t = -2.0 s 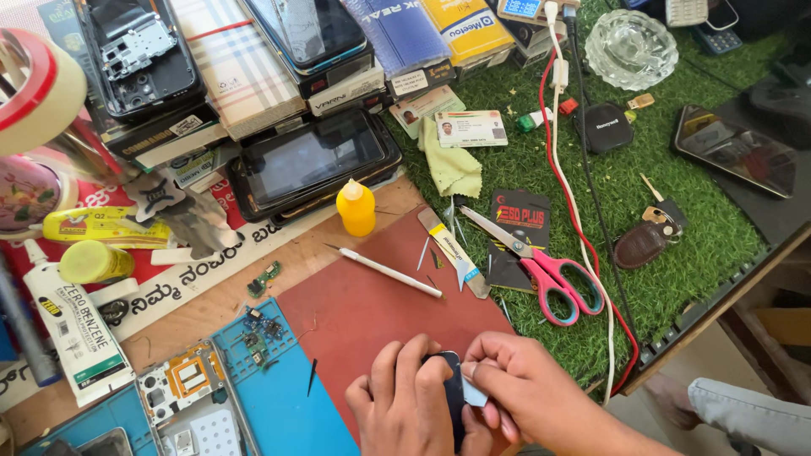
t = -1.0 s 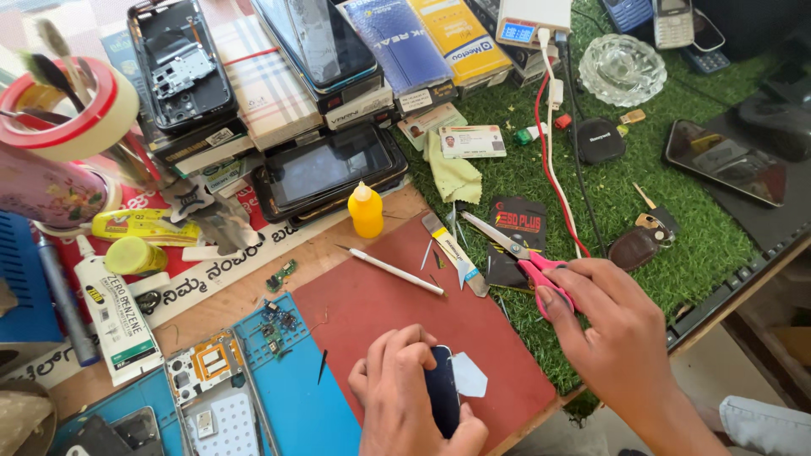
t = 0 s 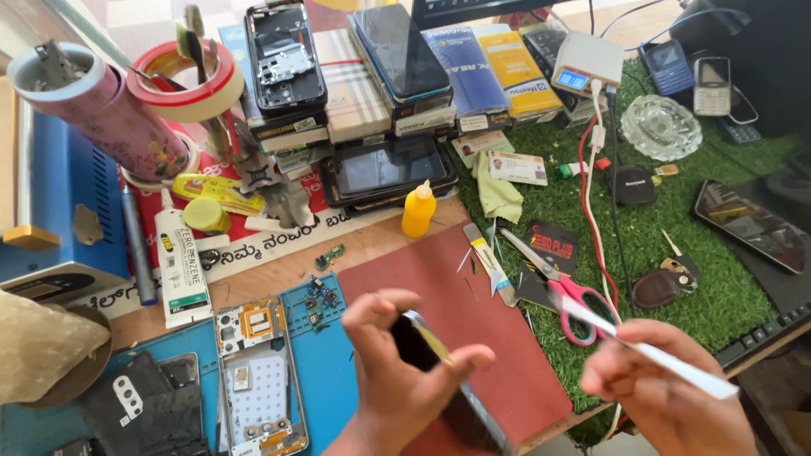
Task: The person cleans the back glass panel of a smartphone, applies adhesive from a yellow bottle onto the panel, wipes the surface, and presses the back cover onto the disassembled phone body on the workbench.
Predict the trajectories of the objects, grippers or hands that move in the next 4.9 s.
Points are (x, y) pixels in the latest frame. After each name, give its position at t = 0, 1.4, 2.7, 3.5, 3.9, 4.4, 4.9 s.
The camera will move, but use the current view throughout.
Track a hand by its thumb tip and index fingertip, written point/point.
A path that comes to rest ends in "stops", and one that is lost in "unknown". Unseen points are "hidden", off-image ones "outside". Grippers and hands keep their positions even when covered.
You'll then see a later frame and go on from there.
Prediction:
black smartphone: (444, 377) (484, 368) (481, 363) (478, 370) (476, 367) (489, 371) (483, 369)
thin plastic pry card: (431, 338) (450, 295) (457, 301) (474, 325) stops
white craft knife: (640, 348) (535, 321) (525, 318) (546, 380) (541, 379) (557, 345) (555, 368)
left hand: (485, 360)/(393, 305) (467, 339)/(467, 327) (495, 356)/(419, 289) (497, 371)/(431, 305) (497, 373)/(432, 307) (508, 385)/(437, 307) (512, 385)/(439, 311)
right hand: (652, 368)/(614, 329) (514, 331)/(502, 323) (495, 329)/(489, 308) (507, 367)/(502, 341) (503, 366)/(500, 339) (528, 352)/(516, 331) (523, 368)/(513, 343)

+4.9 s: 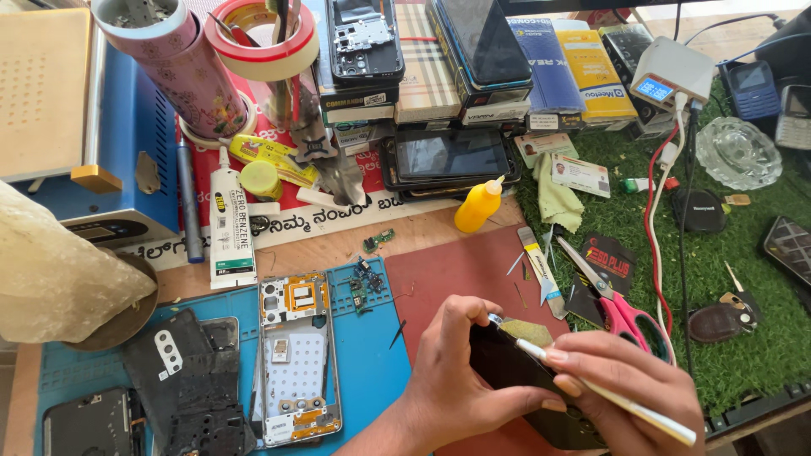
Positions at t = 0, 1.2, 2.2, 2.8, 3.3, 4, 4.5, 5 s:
black smartphone: (530, 380) (521, 370) (519, 380) (524, 388) (532, 377) (506, 380) (503, 382) (493, 375)
thin plastic pry card: (527, 332) (535, 327) (536, 341) (534, 340) (522, 325) (492, 323) (488, 327) (485, 329)
white craft knife: (601, 389) (588, 395) (591, 397) (611, 397) (597, 367) (550, 366) (545, 376) (540, 382)
left hand: (557, 400)/(490, 314) (552, 370)/(487, 310) (554, 395)/(493, 319) (559, 416)/(497, 331) (546, 404)/(486, 311) (484, 374)/(462, 303) (467, 391)/(456, 331) (446, 379)/(452, 330)
right hand: (569, 384)/(563, 358) (561, 372)/(564, 354) (566, 392)/(567, 368) (569, 388)/(565, 364) (565, 365)/(551, 342) (518, 364)/(508, 339) (511, 373)/(502, 350) (506, 380)/(497, 355)

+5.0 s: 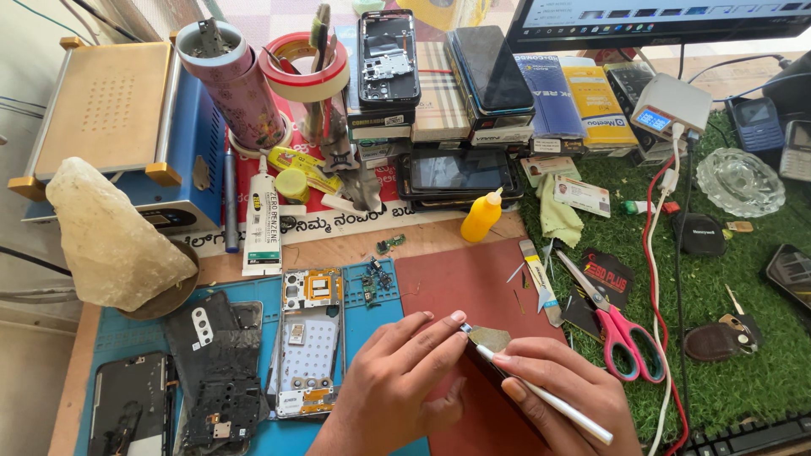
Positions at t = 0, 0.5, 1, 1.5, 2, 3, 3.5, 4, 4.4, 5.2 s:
black smartphone: (497, 380) (490, 379) (483, 370) (487, 373) (504, 382) (517, 388) (515, 386) (512, 384) stops
white craft knife: (542, 391) (539, 390) (525, 394) (522, 395) (470, 395) (416, 379) (337, 362) (328, 345) (325, 339) (374, 344)
left hand: (452, 383)/(459, 334) (447, 376)/(459, 333) (449, 377)/(458, 339) (510, 397)/(470, 319) (527, 387)/(480, 318) (534, 387)/(484, 314) (529, 386)/(485, 317) (527, 385)/(480, 312) (525, 384)/(481, 325) (523, 386)/(483, 316)
right hand: (509, 388)/(502, 363) (506, 391)/(503, 366) (503, 395)/(503, 370) (509, 385)/(513, 363) (529, 393)/(507, 364) (538, 377)/(501, 347) (507, 347)/(482, 331) (484, 332)/(475, 325) (478, 321)/(466, 312) (471, 325)/(475, 308)

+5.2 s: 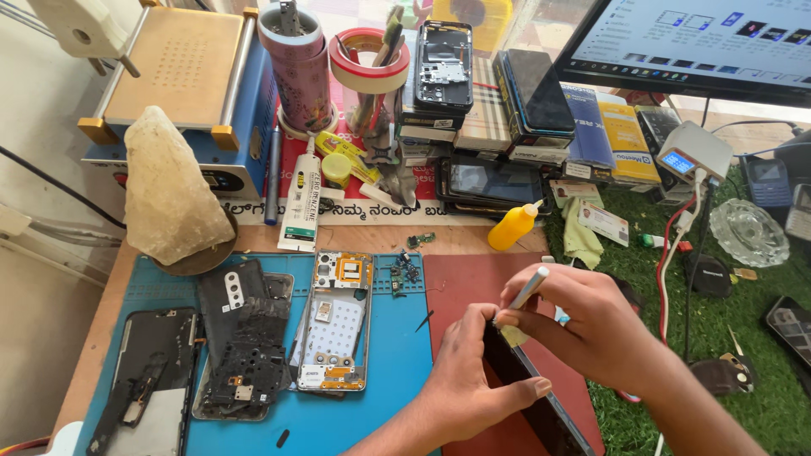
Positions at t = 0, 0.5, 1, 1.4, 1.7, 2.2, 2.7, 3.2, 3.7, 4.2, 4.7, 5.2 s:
black smartphone: (530, 384) (527, 383) (526, 383) (527, 383) (527, 383) (532, 383) (542, 383) (513, 357) (514, 397) (514, 413) (519, 421) (518, 429)
thin plastic pry card: (514, 336) (510, 326) (507, 324) (506, 318) (501, 323) (501, 320) (508, 308) (533, 355) (557, 401) (561, 418) (562, 415) (570, 423)
white craft knife: (525, 294) (481, 275) (465, 272) (471, 270) (509, 248) (557, 324) (589, 354) (596, 345) stops
left hand: (545, 389)/(508, 320) (543, 386)/(501, 328) (541, 387)/(500, 323) (544, 386)/(503, 324) (543, 389)/(505, 328) (543, 387)/(501, 321) (550, 372)/(488, 296) (550, 343)/(526, 309) (530, 411)/(513, 379) (519, 436)/(497, 399) (526, 451)/(509, 411) (521, 453)/(494, 415)
right hand: (505, 324)/(511, 308) (481, 294)/(486, 286) (467, 282)/(452, 275) (472, 275)/(455, 269) (504, 248)/(486, 232) (546, 336)/(554, 309) (581, 361)/(581, 344) (519, 401)/(515, 374) (568, 396)/(556, 389) (550, 410)/(540, 412) (543, 410)/(536, 417) (550, 419)/(551, 425)

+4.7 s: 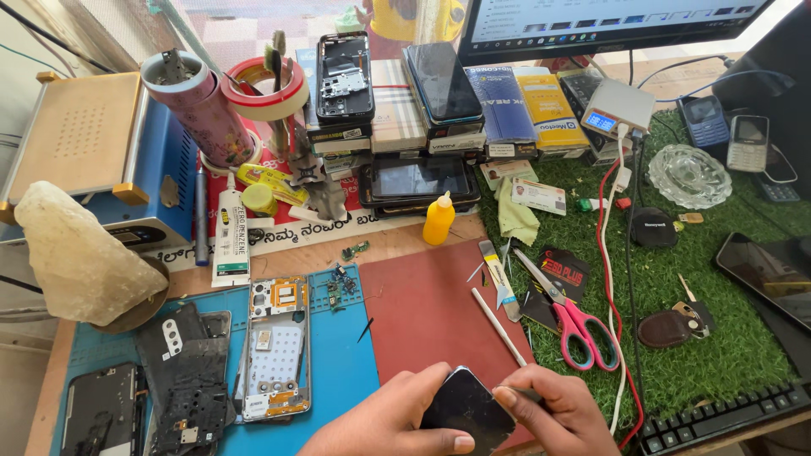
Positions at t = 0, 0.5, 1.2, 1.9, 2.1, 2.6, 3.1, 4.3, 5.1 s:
black smartphone: (465, 414) (472, 421) (466, 419) (464, 419) (459, 411) (418, 386) (415, 373) (420, 379) (423, 380)
thin plastic pry card: (523, 398) (529, 405) (520, 400) (514, 393) (502, 389) (466, 323) (453, 305) (459, 309) (463, 311)
yellow squeeze bottle: (438, 219) (438, 219) (438, 219) (438, 219) (438, 219) (438, 219) (453, 213) (546, 361) (539, 359)
left hand: (470, 444)/(458, 405) (474, 445)/(449, 411) (470, 445)/(451, 414) (468, 445)/(451, 406) (468, 432)/(454, 395) (438, 372)/(442, 332) (430, 358)/(426, 318) (431, 361)/(431, 321) (433, 363)/(435, 326)
right hand: (504, 396)/(499, 404) (508, 404)/(513, 410) (505, 403)/(509, 409) (493, 393)/(495, 399) (511, 372)/(502, 383) (513, 329)/(521, 293) (444, 215)/(455, 196) (545, 381)/(553, 337) (540, 381)/(548, 339)

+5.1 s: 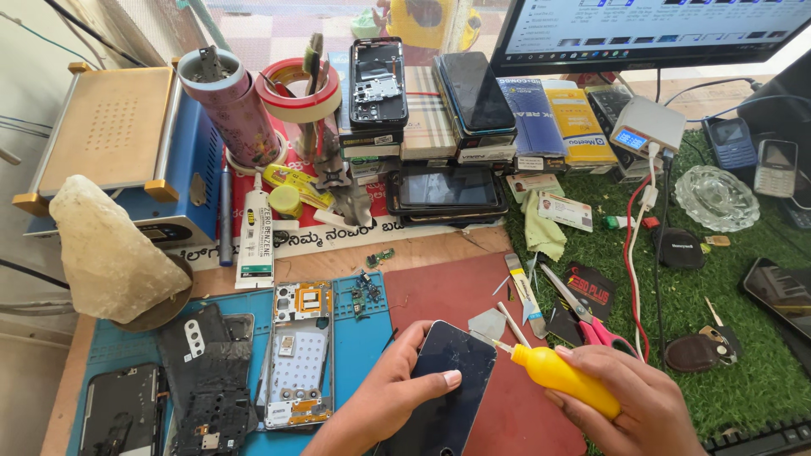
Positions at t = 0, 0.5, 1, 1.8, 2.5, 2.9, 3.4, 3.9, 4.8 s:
thin plastic pry card: (487, 324) (488, 325) (488, 324) (490, 326) (491, 324) (492, 323) (488, 325) (489, 325) (502, 312)
white craft knife: (516, 328) (516, 328) (516, 328) (516, 328) (516, 328) (516, 328) (516, 328) (516, 328) (536, 356)
yellow squeeze bottle: (564, 377) (563, 379) (559, 375) (552, 367) (540, 361) (533, 357) (517, 247) (462, 230) (454, 235)
left hand: (456, 376)/(456, 338) (456, 375)/(456, 336) (457, 375)/(456, 335) (457, 377)/(459, 337) (459, 377)/(461, 336) (459, 377)/(461, 336) (456, 373)/(457, 334) (458, 374)/(459, 334) (465, 354)/(463, 305)
right hand: (562, 399)/(573, 357) (564, 400)/(572, 357) (560, 396)/(569, 354) (553, 389)/(560, 348) (544, 382)/(549, 341) (538, 379)/(539, 336) (519, 264)/(526, 228) (461, 246)/(469, 213) (534, 378)/(537, 358)

